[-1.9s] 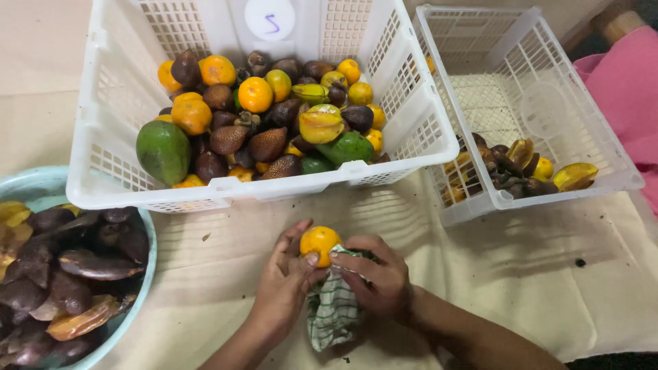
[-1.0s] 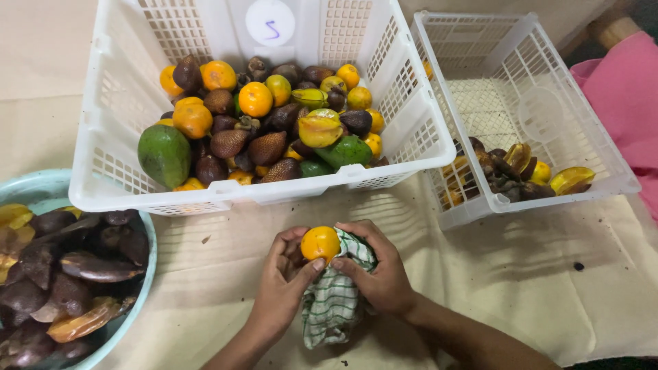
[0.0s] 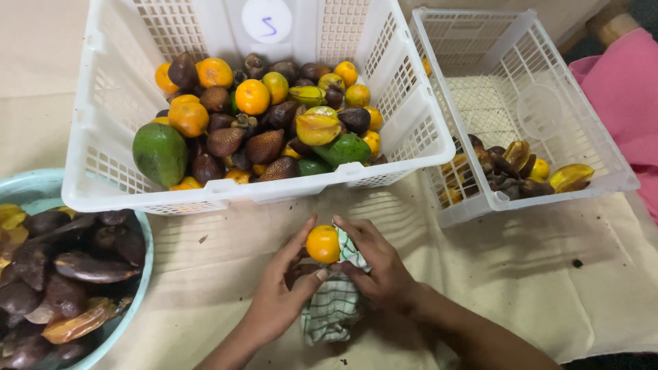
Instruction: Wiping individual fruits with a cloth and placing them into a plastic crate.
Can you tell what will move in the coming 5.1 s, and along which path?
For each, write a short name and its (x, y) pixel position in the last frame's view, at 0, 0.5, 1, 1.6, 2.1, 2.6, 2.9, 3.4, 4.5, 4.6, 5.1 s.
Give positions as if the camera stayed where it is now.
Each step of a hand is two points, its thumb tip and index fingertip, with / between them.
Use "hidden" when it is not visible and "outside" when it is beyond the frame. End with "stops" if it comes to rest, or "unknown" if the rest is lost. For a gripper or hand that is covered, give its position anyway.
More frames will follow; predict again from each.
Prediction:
yellow-orange tangerine: (324, 244) (316, 245) (319, 251) (319, 253) (316, 253) (320, 259) (320, 252) (315, 253) (326, 264) (327, 261) (314, 259)
green and white checked cloth: (332, 296) (339, 285) (329, 304) (334, 307) (334, 310) (341, 299) (336, 310) (334, 314) (341, 297) (341, 298) (333, 303)
left hand: (323, 272)/(314, 221) (322, 263)/(311, 227) (325, 272)/(319, 225) (309, 255)/(324, 232) (301, 251)/(320, 236) (317, 264)/(322, 235) (309, 257)/(320, 235) (302, 250)/(318, 237) (318, 266)/(327, 238) (315, 265)/(324, 236) (290, 252)/(313, 230)
right hand: (341, 262)/(339, 221) (361, 253)/(348, 207) (352, 268)/(333, 261) (341, 284)/(329, 271) (344, 279)/(322, 265) (340, 254)/(332, 238) (344, 276)/(323, 268) (324, 285)/(314, 277) (345, 246)/(336, 229) (345, 246)/(332, 230) (354, 281)/(338, 263)

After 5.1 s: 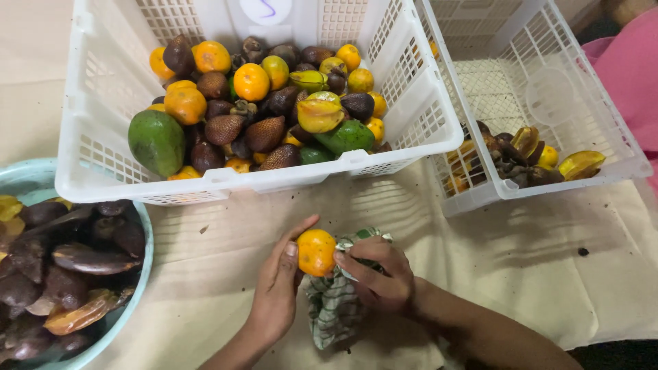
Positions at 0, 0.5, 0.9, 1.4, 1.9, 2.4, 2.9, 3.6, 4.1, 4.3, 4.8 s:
yellow-orange tangerine: (316, 252) (322, 257) (321, 252) (324, 250) (322, 250) (314, 243) (310, 248) (328, 263) (321, 259) (324, 257) (314, 252)
left hand: (291, 245)/(314, 221) (303, 251)/(324, 233) (319, 253)/(324, 220) (332, 265)/(327, 228) (324, 257)/(328, 227) (312, 244)/(317, 222) (318, 254)/(309, 230) (345, 284)/(326, 234) (329, 268)/(331, 233) (334, 270)/(322, 224) (323, 257)/(322, 232)
right hand: (357, 274)/(340, 256) (356, 268)/(338, 260) (358, 264)/(337, 252) (351, 241)/(340, 226) (350, 260)/(335, 252) (349, 266)/(328, 262) (344, 259)/(334, 244) (351, 247)/(340, 232) (355, 259)/(343, 249) (351, 244)/(339, 231) (346, 266)/(331, 259)

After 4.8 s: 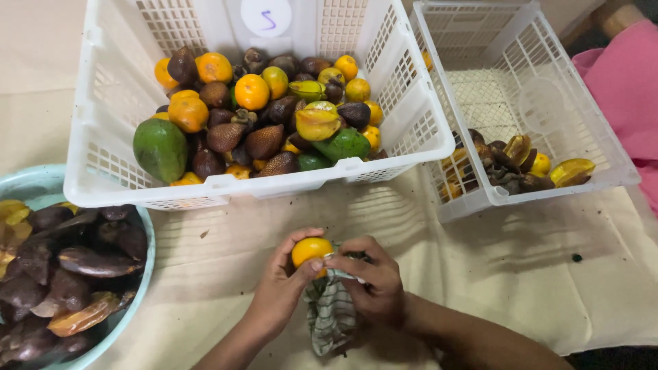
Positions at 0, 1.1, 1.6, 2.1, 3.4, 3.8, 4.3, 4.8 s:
yellow-orange tangerine: (313, 256) (325, 259) (329, 257) (314, 244) (384, 146) stops
green and white checked cloth: (332, 307) (342, 292) (343, 292) (343, 299) (357, 297) stops
orange tangerine with a dark blemish: (426, 60) (426, 60) (426, 60) (426, 60) (426, 60) (437, 51) (449, 42) (461, 33)
left hand: (320, 259)/(320, 236) (329, 271)/(322, 241) (316, 261)/(327, 236) (309, 254)/(302, 230) (356, 297)/(337, 288) stops
right hand: (343, 268)/(327, 261) (351, 244)/(339, 231) (352, 242)/(339, 228) (339, 295)/(337, 252) (455, 38)/(450, 25) (424, 62)/(432, 51) (419, 72)/(433, 54) (453, 44)/(471, 27)

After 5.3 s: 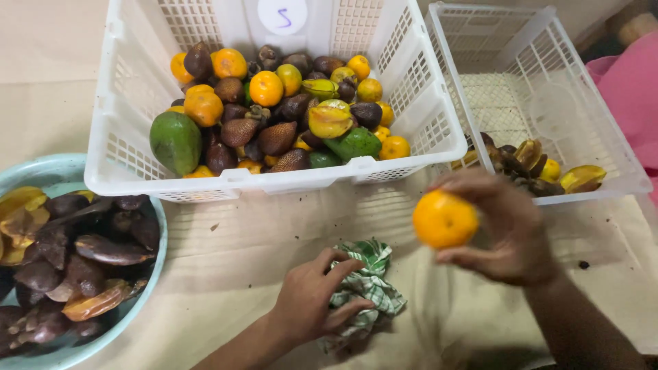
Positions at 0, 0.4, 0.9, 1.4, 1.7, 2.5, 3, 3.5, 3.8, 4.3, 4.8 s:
green and white checked cloth: (365, 290) (355, 302) (355, 302) (355, 302) (355, 302) (357, 303) (375, 280) (369, 281) (368, 280) (364, 284) (360, 291)
orange tangerine with a dark blemish: (445, 219) (370, 264) (368, 260) (368, 263) (368, 262) (328, 237) (329, 232) (323, 237) (327, 237) (328, 238) (333, 233)
right hand: (444, 254)/(455, 184) (365, 287)/(365, 243) (357, 287)/(366, 241) (357, 287)/(365, 241) (363, 281)/(366, 241) (368, 264)/(371, 268) (405, 208)/(396, 224) (388, 228)/(379, 218) (382, 239)/(374, 219) (371, 252)/(365, 224) (373, 264)/(362, 249)

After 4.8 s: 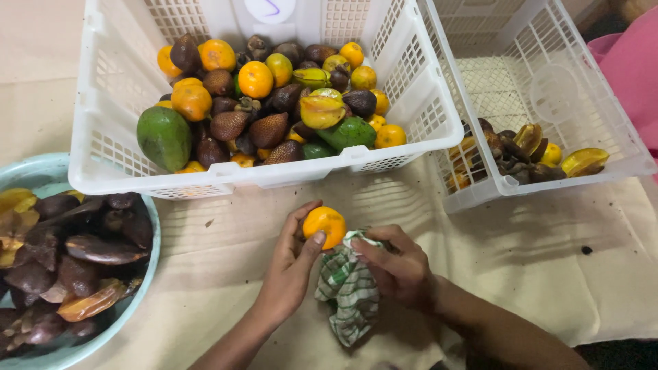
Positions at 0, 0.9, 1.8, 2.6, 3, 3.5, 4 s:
green and white checked cloth: (349, 288) (363, 305) (368, 314) (368, 318) (363, 316) (366, 313) (366, 322)
orange tangerine with a dark blemish: (324, 227) (345, 252) (344, 247) (343, 249) (343, 246) (345, 255) (342, 247)
left hand: (321, 234)/(322, 206) (359, 268)/(344, 231) (352, 266)/(341, 228) (356, 271)/(343, 230) (352, 264)/(342, 227) (357, 271)/(349, 240) (352, 268)/(343, 220)
right hand: (368, 257)/(355, 243) (359, 240)/(350, 225) (358, 258)/(352, 250) (358, 252)/(354, 246) (357, 252)/(352, 245) (359, 240)/(358, 239) (354, 259)/(356, 257)

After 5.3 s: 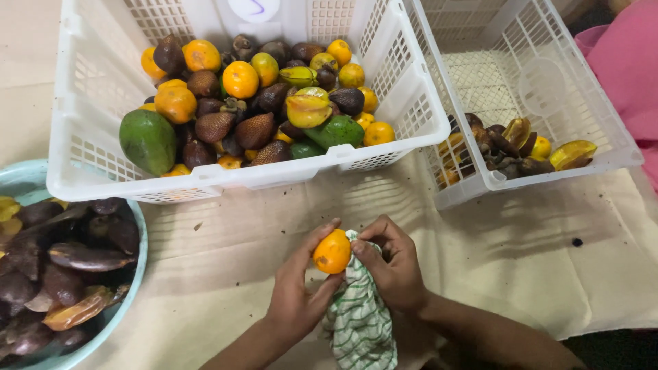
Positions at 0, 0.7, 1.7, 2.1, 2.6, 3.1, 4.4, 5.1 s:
green and white checked cloth: (361, 313) (358, 316) (358, 316) (358, 325) (362, 311) (352, 293) (361, 300) (350, 271)
orange tangerine with a dark blemish: (331, 251) (327, 247) (329, 244) (333, 243) (341, 258) (322, 233) (348, 269) (309, 230)
left hand: (345, 273)/(332, 228) (339, 270)/(326, 223) (338, 265)/(329, 221) (335, 263)/(327, 219) (344, 278)/(342, 250) (329, 254)/(315, 214) (347, 279)/(351, 262) (315, 246)/(296, 214)
right hand: (355, 244)/(361, 245) (351, 254)/(358, 254) (356, 248)/(362, 249) (343, 269)/(348, 265) (359, 230)/(363, 235) (362, 260)/(357, 218) (361, 235)/(345, 238) (360, 224)/(368, 182)

